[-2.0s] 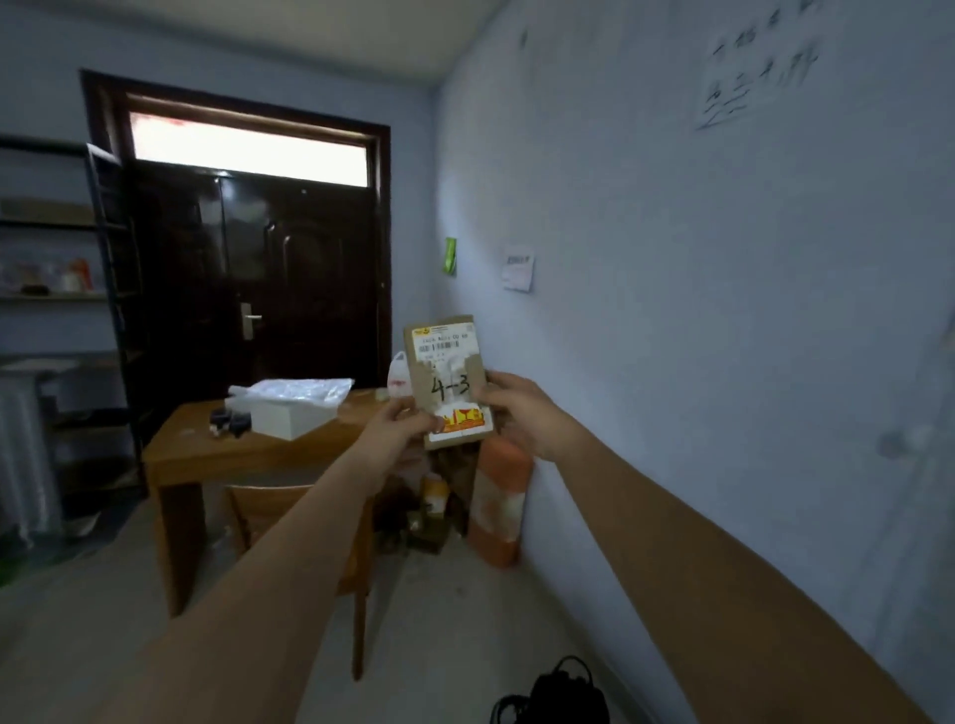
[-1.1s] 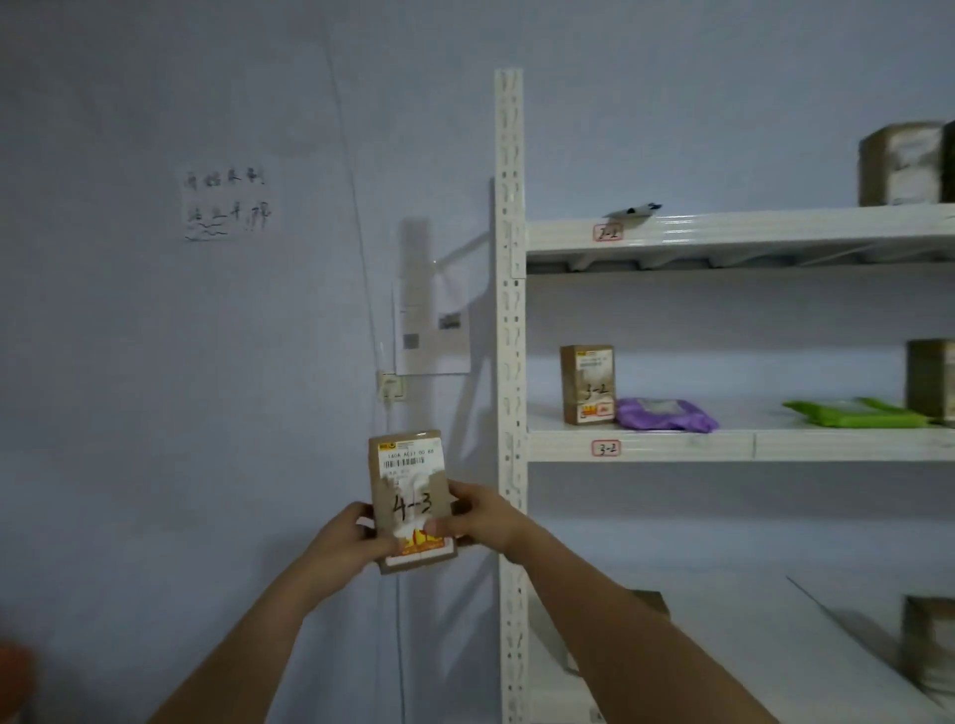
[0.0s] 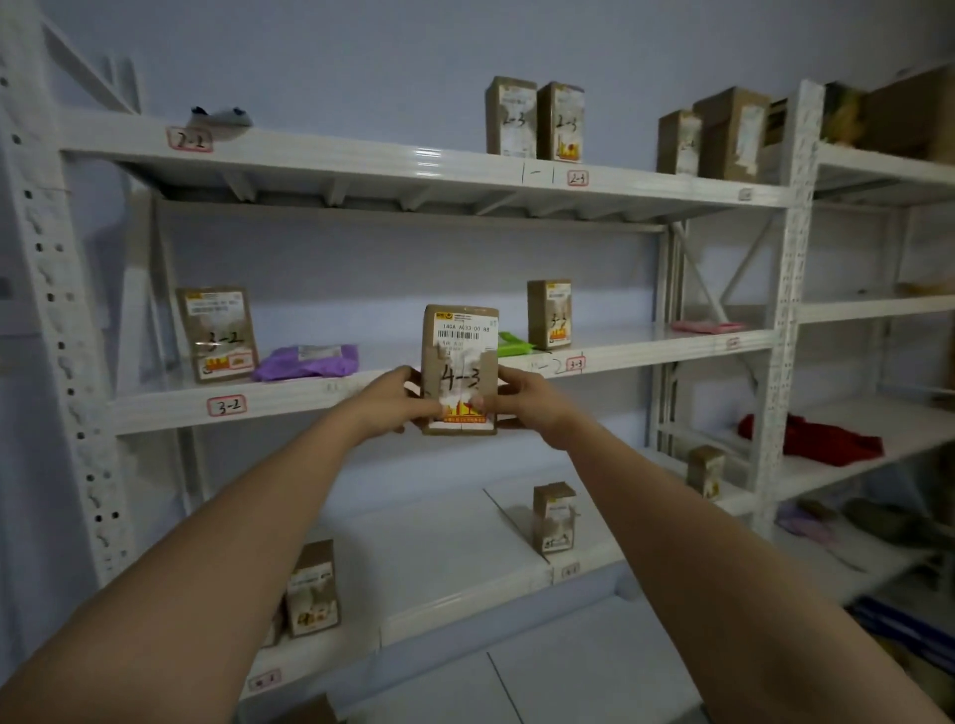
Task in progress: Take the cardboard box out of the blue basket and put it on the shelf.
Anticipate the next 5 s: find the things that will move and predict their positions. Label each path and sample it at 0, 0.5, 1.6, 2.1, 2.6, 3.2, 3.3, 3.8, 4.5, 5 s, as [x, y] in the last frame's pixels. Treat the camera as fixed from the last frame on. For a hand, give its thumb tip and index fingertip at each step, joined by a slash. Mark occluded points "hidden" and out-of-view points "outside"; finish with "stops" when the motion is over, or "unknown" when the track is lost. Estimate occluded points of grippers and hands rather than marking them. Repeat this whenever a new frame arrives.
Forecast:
cardboard box marked 4-3: [460, 370] [490, 406] [608, 502] [516, 544] [495, 560] [496, 554] [496, 553] [495, 550] [481, 546] [481, 546]
left hand: [445, 409]/[434, 389] [463, 441]/[456, 421] [623, 526]/[607, 493] [538, 553]/[515, 535] [504, 564]/[493, 540] [509, 563]/[490, 541] [506, 563]/[492, 540] [504, 562]/[492, 544] [513, 584]/[489, 567] [492, 697]/[470, 683]
right hand: [470, 407]/[468, 382] [487, 435]/[488, 410] [647, 515]/[634, 493] [547, 530]/[535, 510] [524, 544]/[515, 527] [524, 553]/[513, 532] [523, 554]/[513, 533] [517, 549]/[511, 538] [517, 570]/[517, 557] [511, 650]/[507, 659]

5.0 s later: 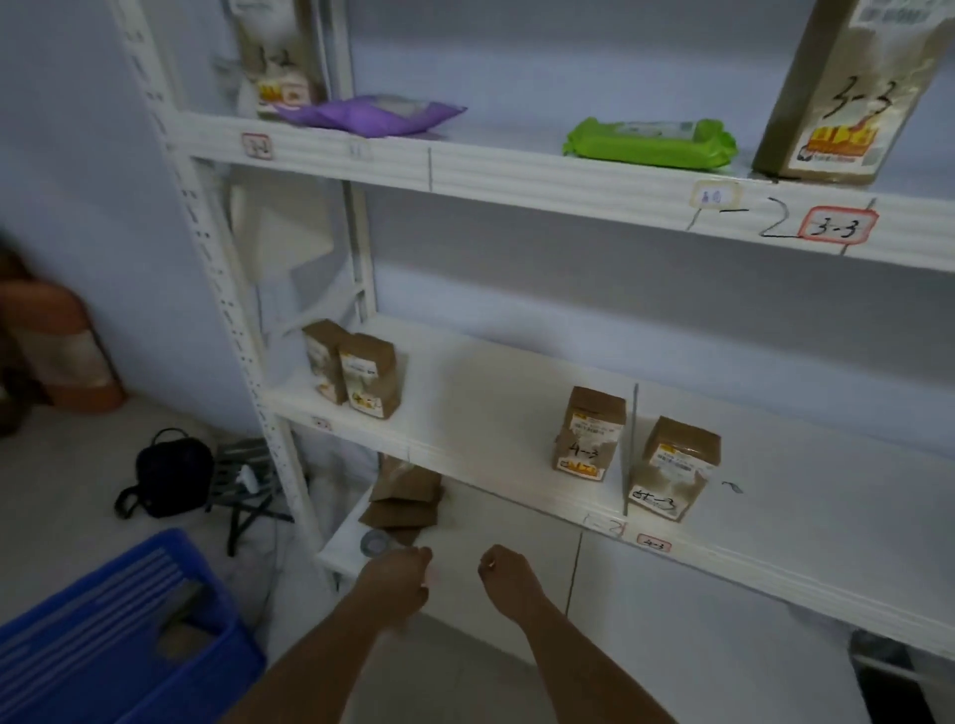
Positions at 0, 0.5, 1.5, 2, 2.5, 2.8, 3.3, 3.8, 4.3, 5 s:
cardboard box marked 2-2: [184, 640] [184, 640] [184, 640] [184, 640] [184, 640] [184, 640] [157, 663] outside outside outside
left hand: [424, 583]/[424, 552] [85, 623]/[99, 587] outside outside [54, 669]/[52, 668] [94, 686]/[91, 687] [88, 713]/[88, 714] outside outside outside
right hand: [485, 563]/[484, 565] [206, 533]/[202, 548] [33, 510]/[26, 513] [98, 573]/[100, 582] [153, 627]/[158, 629] [165, 644]/[190, 610] [145, 667]/[170, 645] outside outside outside

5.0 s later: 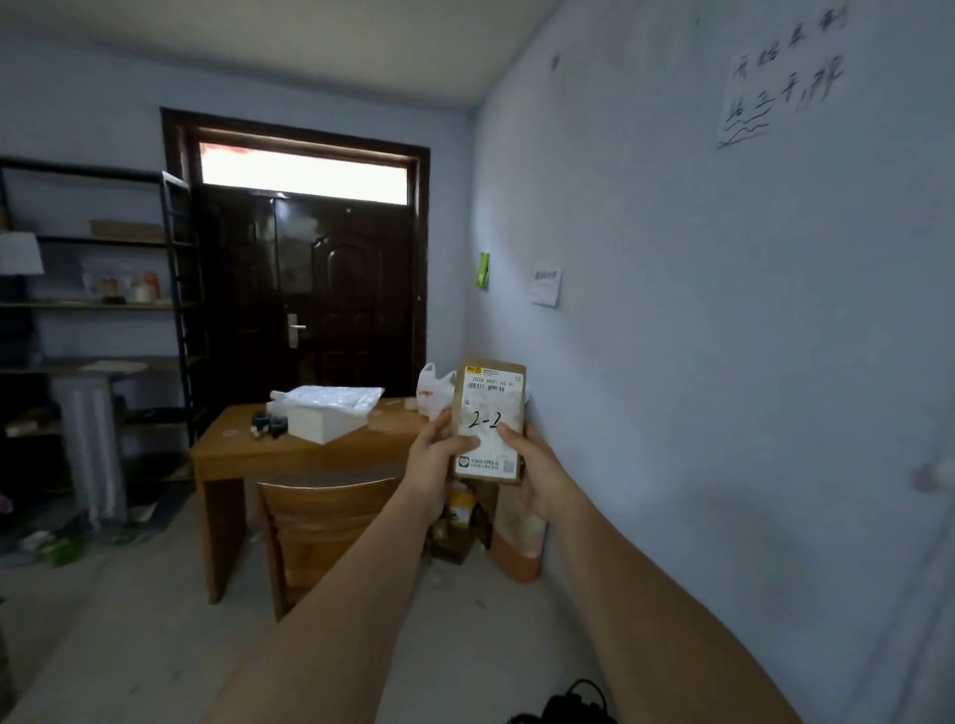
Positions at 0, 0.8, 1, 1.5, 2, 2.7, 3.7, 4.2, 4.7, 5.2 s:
cardboard box marked 2-2: [489, 419] [484, 454] [489, 461] [502, 470] [659, 531] hidden hidden hidden hidden hidden
left hand: [479, 449]/[465, 415] [478, 482]/[467, 447] [486, 491]/[471, 455] [500, 502]/[488, 464] [647, 564]/[644, 520] unknown
right hand: [493, 430]/[495, 415] [491, 462]/[495, 448] [498, 469]/[502, 453] [510, 479]/[515, 460] [667, 544]/[685, 531] unknown

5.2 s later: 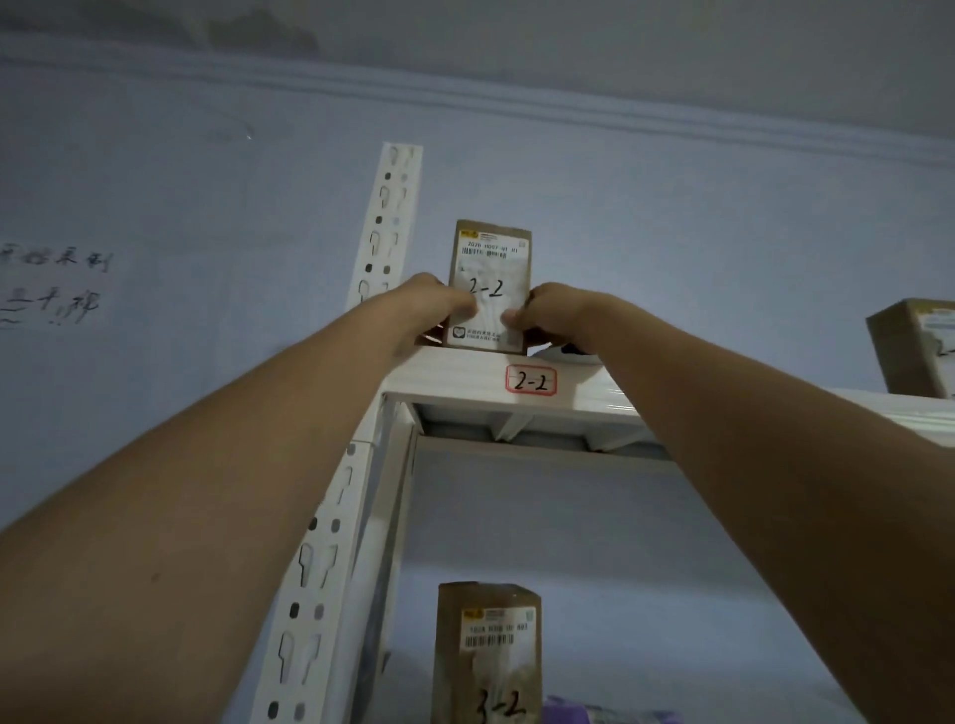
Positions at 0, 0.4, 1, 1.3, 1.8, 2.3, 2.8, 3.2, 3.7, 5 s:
left hand: [471, 314]/[465, 308] [481, 317]/[469, 324] [384, 342]/[393, 339] outside unknown
right hand: [503, 320]/[506, 326] [507, 322]/[513, 331] [526, 263]/[513, 267] [190, 531]/[181, 530] unknown

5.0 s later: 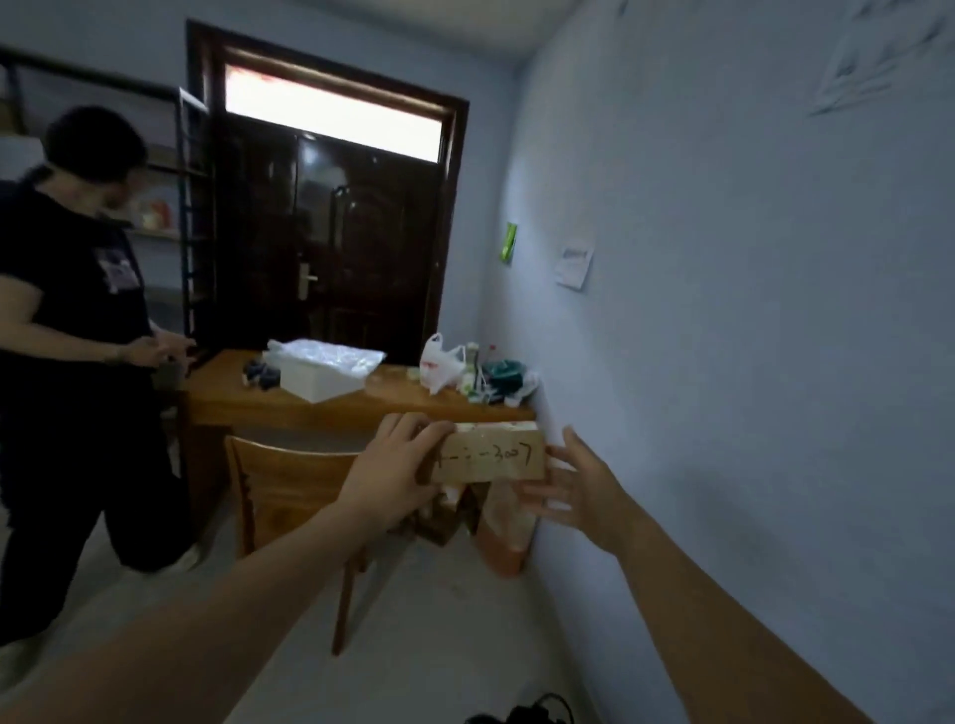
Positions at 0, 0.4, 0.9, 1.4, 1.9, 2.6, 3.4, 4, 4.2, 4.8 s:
cardboard box marked 4-4 with white label: [486, 452] [514, 392] [553, 380] [534, 311] [877, 338] hidden hidden hidden hidden hidden
left hand: [445, 480]/[453, 419] [443, 394]/[477, 330] [489, 338]/[483, 268] [517, 353]/[510, 329] [907, 385]/[886, 367] unknown
right hand: [561, 425]/[529, 453] [538, 361]/[521, 383] [547, 357]/[541, 325] [519, 177]/[555, 141] [934, 363]/[915, 344] unknown

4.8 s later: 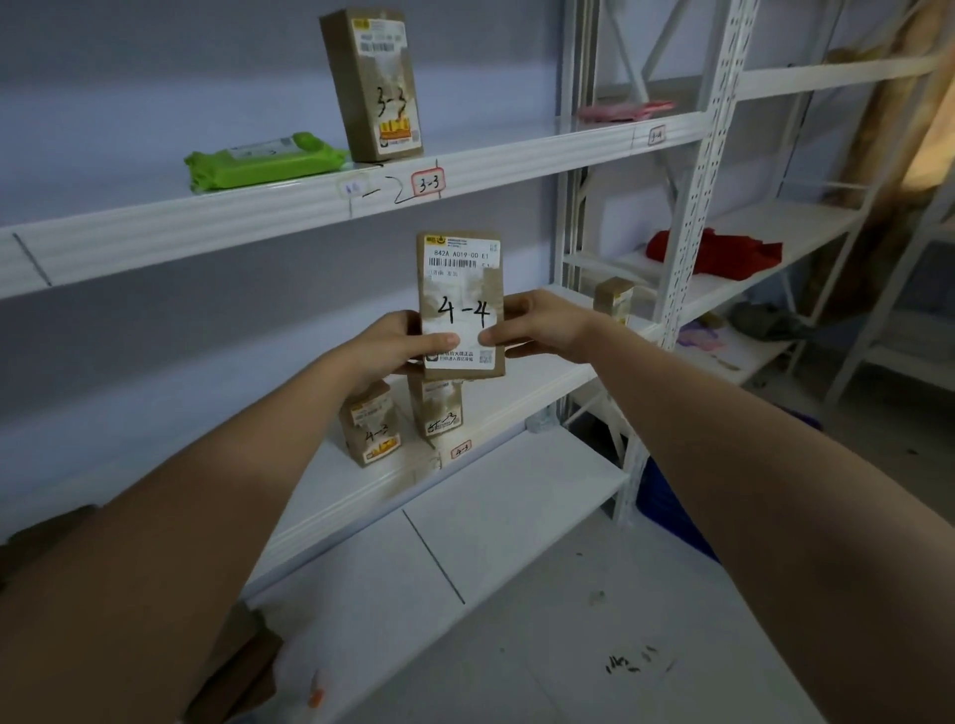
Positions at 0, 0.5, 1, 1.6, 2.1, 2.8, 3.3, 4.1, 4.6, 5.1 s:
cardboard box marked 4-4 with white label: [460, 305] [569, 311] [573, 315] [576, 326] [574, 322] [579, 325] [579, 325] [578, 325] [578, 321] [581, 316]
left hand: [458, 339]/[454, 327] [568, 334]/[555, 319] [573, 338]/[558, 324] [587, 349]/[564, 337] [589, 341]/[560, 336] [594, 355]/[547, 349] [600, 364]/[581, 362] [598, 332]/[552, 316] [593, 327]/[562, 316] [594, 322]/[561, 309]
right hand: [481, 340]/[475, 323] [584, 335]/[580, 323] [590, 334]/[584, 325] [590, 344]/[578, 333] [589, 342]/[581, 336] [611, 342]/[604, 345] [649, 338]/[644, 347] [621, 325]/[610, 310] [612, 326]/[603, 312] [612, 322]/[604, 310]

